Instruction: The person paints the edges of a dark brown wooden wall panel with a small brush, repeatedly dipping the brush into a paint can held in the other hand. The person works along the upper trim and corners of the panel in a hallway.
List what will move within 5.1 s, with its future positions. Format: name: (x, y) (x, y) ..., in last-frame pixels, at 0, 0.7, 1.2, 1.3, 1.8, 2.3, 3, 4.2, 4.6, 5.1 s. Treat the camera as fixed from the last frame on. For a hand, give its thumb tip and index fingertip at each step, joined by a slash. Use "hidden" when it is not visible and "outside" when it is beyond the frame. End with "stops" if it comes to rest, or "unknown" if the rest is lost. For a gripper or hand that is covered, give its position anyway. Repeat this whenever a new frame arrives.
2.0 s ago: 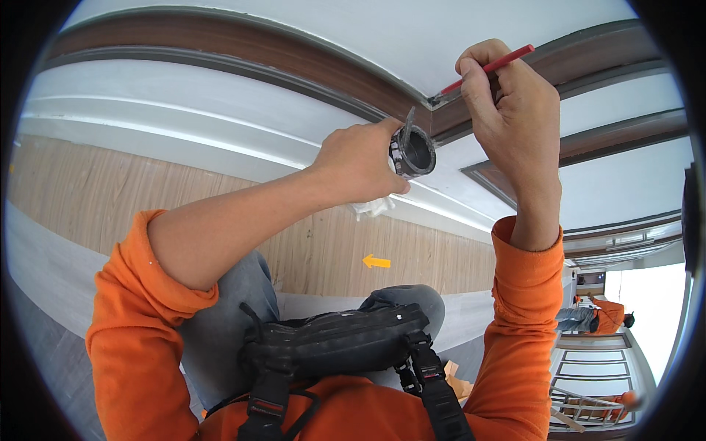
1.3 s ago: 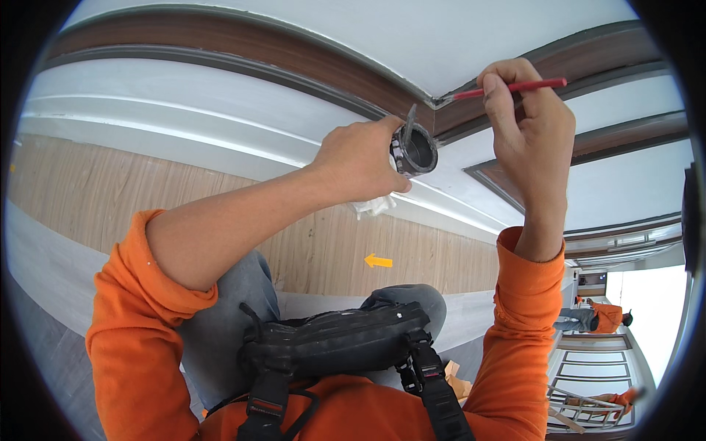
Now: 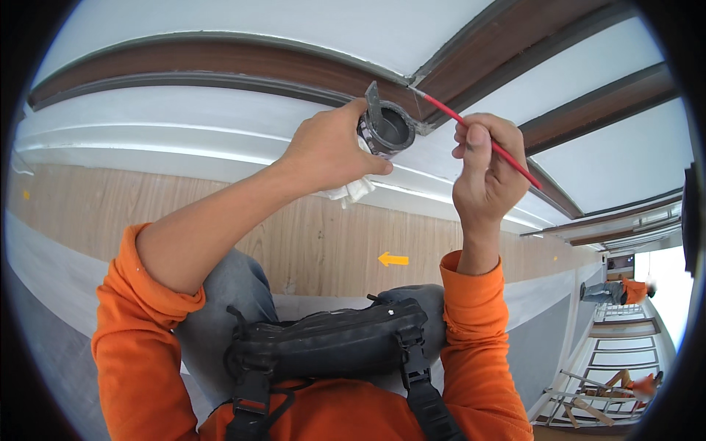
small red-handled paintbrush: (477, 135) (478, 135) (478, 142) (471, 143) (494, 84) (467, 62) (519, 101) (471, 137) (472, 132) (473, 142)
small paint can with stirrer and white rag: (384, 132) (384, 132) (388, 131) (387, 130) (403, 137) (403, 135) (399, 140) (380, 128) stops
left hand: (381, 169)/(358, 118) (382, 173)/(356, 114) (382, 172)/(360, 111) (383, 172)/(364, 112) (392, 177)/(378, 128) (392, 179)/(380, 125) (385, 180)/(380, 120) (383, 167)/(365, 125) stops
right hand: (474, 128)/(471, 126) (482, 134)/(481, 129) (472, 140)/(474, 132) (466, 144)/(469, 133) (484, 84)/(474, 75) (461, 60)/(453, 54) (523, 84)/(510, 89) (498, 152)/(487, 141) (494, 144)/(484, 134) (483, 153)/(482, 142)

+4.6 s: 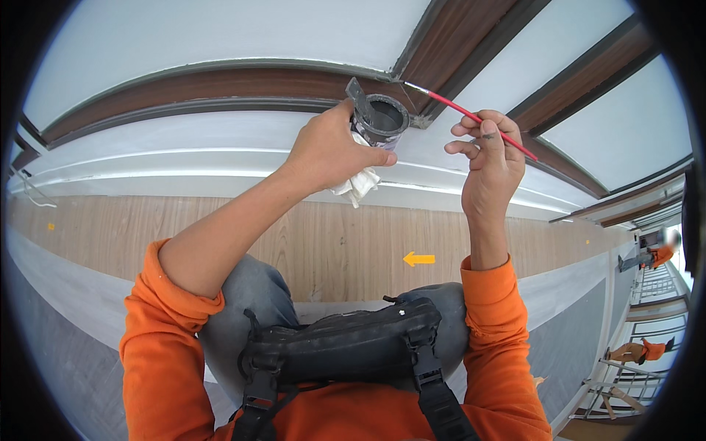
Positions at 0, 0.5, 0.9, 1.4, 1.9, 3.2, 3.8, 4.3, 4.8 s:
small red-handled paintbrush: (469, 115) (467, 124) (453, 128) (469, 130) (498, 148) (469, 123) (491, 103) (488, 98) (492, 110)
small paint can with stirrer and white rag: (379, 123) (380, 127) (379, 128) (374, 128) (377, 139) (368, 119) (366, 112) (365, 114) (358, 115)
left hand: (388, 162)/(362, 124) (385, 165)/(361, 125) (385, 166)/(363, 126) (385, 164)/(361, 127) (381, 177)/(363, 135) (384, 157)/(359, 120) (385, 151)/(362, 117) (380, 152)/(356, 118) (372, 154)/(351, 119)
right hand: (493, 123)/(482, 115) (480, 134)/(478, 123) (457, 134)/(457, 123) (464, 133)/(465, 123) (498, 140)/(489, 135) (495, 124)/(480, 118) (507, 103)/(493, 95) (497, 96)/(486, 87) (496, 105)/(485, 96)

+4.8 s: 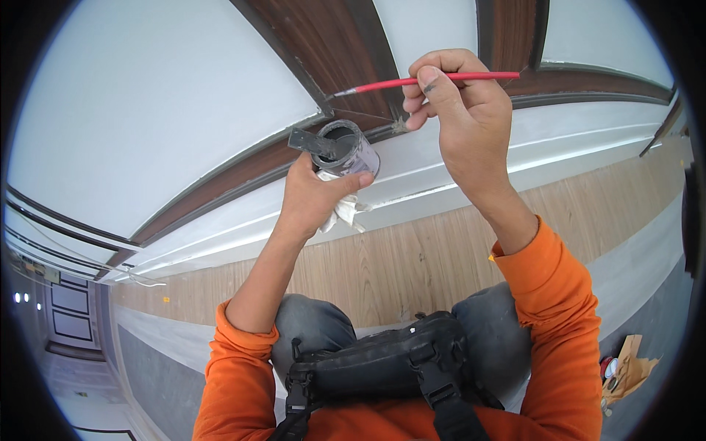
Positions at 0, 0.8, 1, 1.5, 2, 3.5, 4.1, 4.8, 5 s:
small red-handled paintbrush: (425, 79) (413, 88) (421, 89) (416, 82) (414, 92) (371, 145) (357, 154) (356, 140) (332, 154)
small paint can with stirrer and white rag: (344, 150) (351, 157) (354, 157) (351, 156) (356, 157) (381, 173) stops
left hand: (369, 180)/(346, 154) (374, 186)/(352, 161) (375, 187)/(352, 161) (373, 186)/(349, 162) (376, 188)/(354, 163) (397, 209)/(376, 172) stops
right hand: (422, 72)/(409, 71) (411, 81)/(401, 82) (416, 84)/(407, 82) (413, 78)/(402, 77) (411, 88)/(401, 87) (376, 146)/(362, 139) (364, 160)/(346, 155) (354, 147)/(339, 142) (342, 156)/(324, 153)

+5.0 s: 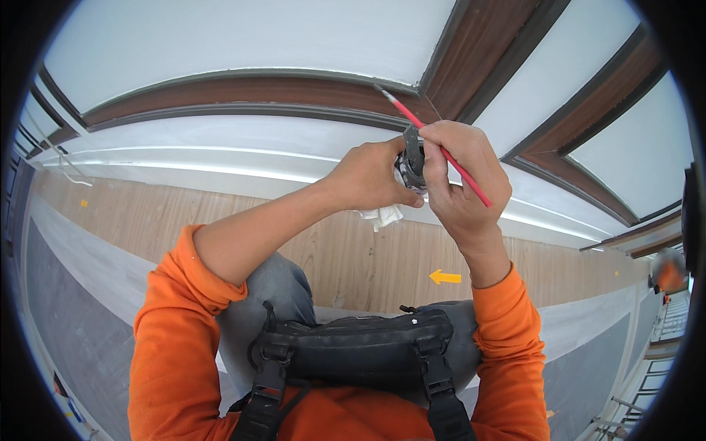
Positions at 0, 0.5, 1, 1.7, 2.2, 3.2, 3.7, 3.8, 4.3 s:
small red-handled paintbrush: (435, 139) (476, 139) (484, 140) (499, 145) (515, 184) (510, 174) (514, 162) (517, 162) (500, 165)
small paint can with stirrer and white rag: (413, 169) (423, 169) (425, 171) (419, 170) (434, 188) (436, 181) (430, 168) stops
left hand: (415, 206)/(403, 161) (417, 207)/(405, 161) (417, 209)/(408, 162) (412, 206)/(401, 155) (422, 218)/(422, 172) (427, 215)/(416, 168) (427, 202)/(410, 154) stops
right hand: (436, 144)/(436, 136) (461, 139)/(463, 127) (471, 136)/(473, 125) (490, 140)/(490, 133) (518, 176)/(511, 177) (515, 167)/(508, 165) (540, 163)/(527, 158) (538, 163)/(528, 158) (494, 165)/(493, 158)

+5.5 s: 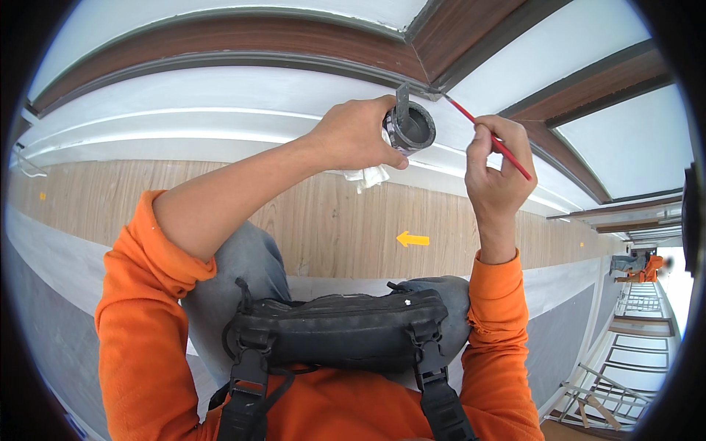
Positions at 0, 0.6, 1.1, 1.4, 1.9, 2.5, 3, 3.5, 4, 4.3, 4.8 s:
small red-handled paintbrush: (485, 132) (479, 134) (487, 141) (484, 138) (482, 141) (472, 134) (455, 132) (472, 133) (475, 129) (473, 131) (463, 128)
small paint can with stirrer and white rag: (407, 130) (407, 132) (406, 131) (404, 131) (404, 133) (399, 139) (388, 144) (392, 148) stops
left hand: (397, 168)/(387, 118) (396, 169)/(387, 118) (397, 169)/(386, 117) (395, 168)/(385, 118) (396, 172)/(382, 122) (388, 175)/(381, 127) (379, 184)/(371, 136) (378, 188)/(371, 138) stops
right hand: (475, 130)/(478, 122) (473, 131)/(474, 124) (481, 136)/(481, 129) (481, 135)/(483, 128) (468, 135)/(472, 129) (463, 129)/(466, 124) (449, 126)/(453, 120) (457, 126)/(462, 119) (459, 124)/(463, 118) (455, 126)/(458, 120) (452, 125)/(454, 118)

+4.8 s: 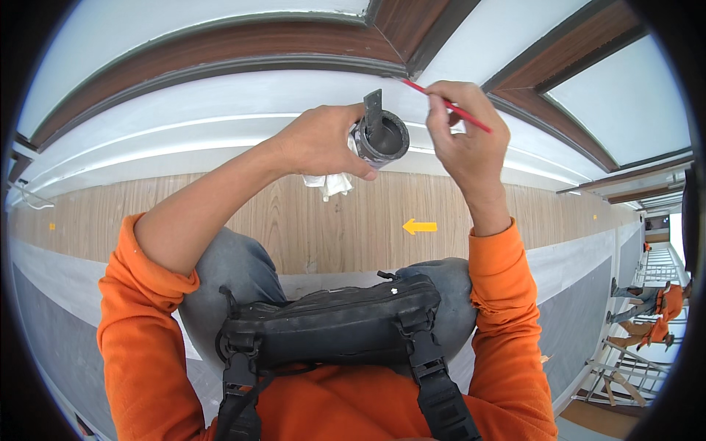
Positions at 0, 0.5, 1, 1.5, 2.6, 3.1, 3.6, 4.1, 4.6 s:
small red-handled paintbrush: (443, 103) (440, 96) (451, 94) (467, 96) (467, 109) (470, 105) (473, 106) (469, 122) (477, 103)
small paint can with stirrer and white rag: (378, 139) (380, 140) (378, 141) (377, 141) (383, 137) (381, 135) (383, 134) (384, 132) (380, 125)
left hand: (366, 178)/(360, 131) (366, 181)/(360, 132) (366, 181)/(359, 131) (367, 181)/(359, 131) (372, 177)/(360, 128) (372, 178)/(363, 126) (372, 176)/(361, 123) (372, 172)/(365, 121) (376, 164)/(362, 113)
right hand: (433, 102)/(433, 93) (434, 94)/(435, 85) (437, 91)/(437, 83) (452, 94)/(452, 87) (456, 104)/(457, 98) (463, 100)/(464, 94) (463, 100)/(465, 95) (466, 115)/(459, 118) (500, 99)/(489, 96)

